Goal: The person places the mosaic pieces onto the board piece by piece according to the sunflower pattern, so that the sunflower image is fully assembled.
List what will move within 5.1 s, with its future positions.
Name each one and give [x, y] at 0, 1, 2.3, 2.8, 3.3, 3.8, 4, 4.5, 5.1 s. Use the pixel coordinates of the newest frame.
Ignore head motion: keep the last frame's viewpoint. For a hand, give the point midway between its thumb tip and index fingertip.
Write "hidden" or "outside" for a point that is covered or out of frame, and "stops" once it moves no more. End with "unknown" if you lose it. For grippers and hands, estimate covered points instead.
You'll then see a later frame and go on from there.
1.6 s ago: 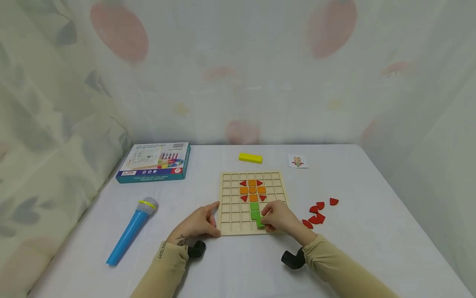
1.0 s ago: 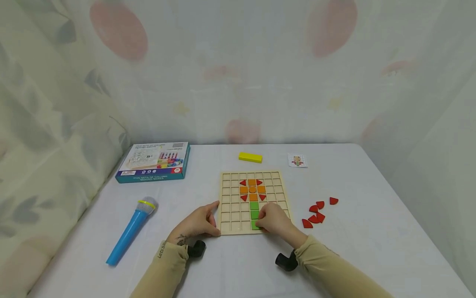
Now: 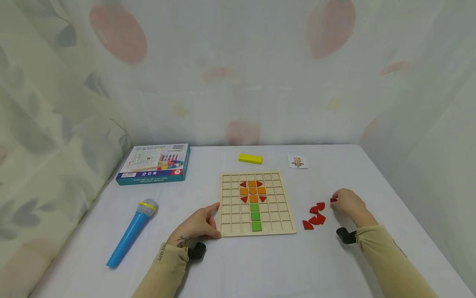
red quarter-circle tile: [333, 200] [282, 184] [263, 208] stops
red quarter-circle tile: [321, 206] [321, 206] [321, 206] [320, 205] [319, 203] [289, 198] [275, 205] stops
right hand: [330, 204] [274, 186] [258, 209] [312, 203] [319, 209] [283, 197] [270, 204] [264, 205] [285, 195]

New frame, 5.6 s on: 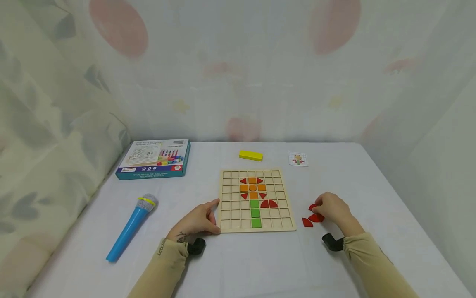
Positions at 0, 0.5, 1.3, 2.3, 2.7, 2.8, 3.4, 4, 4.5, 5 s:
red quarter-circle tile: [312, 207] [296, 198] [275, 192] [264, 213] stops
red quarter-circle tile: [321, 217] [321, 217] [321, 217] [321, 217] [321, 217] [321, 217] [321, 217] [320, 215] [323, 213] [289, 191]
right hand: [311, 210] [294, 200] [267, 193] [259, 211] [260, 211] [260, 211] [302, 199] [318, 220] [323, 220] [281, 193]

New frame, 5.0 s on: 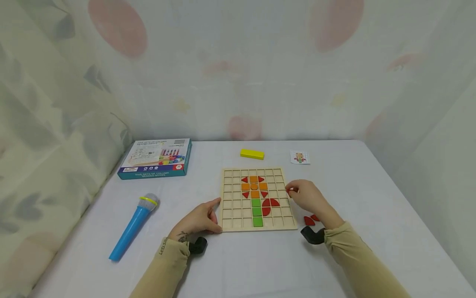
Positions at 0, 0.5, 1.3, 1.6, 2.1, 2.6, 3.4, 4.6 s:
red quarter-circle tile: [291, 190] [248, 195] [244, 204] stops
red quarter-circle tile: [315, 218] [315, 218] [315, 218] [315, 218] [315, 218] [315, 216] [250, 188] [235, 204]
right hand: [282, 192] [245, 199] [242, 204] [243, 204] [289, 194] [314, 220] [244, 188] [230, 207]

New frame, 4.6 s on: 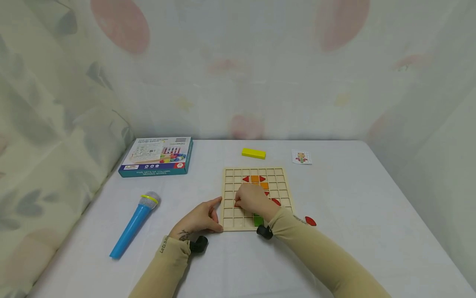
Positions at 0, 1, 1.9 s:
red quarter-circle tile: [311, 221] [308, 218] [262, 189]
right hand: [231, 206] [303, 223] [253, 194]

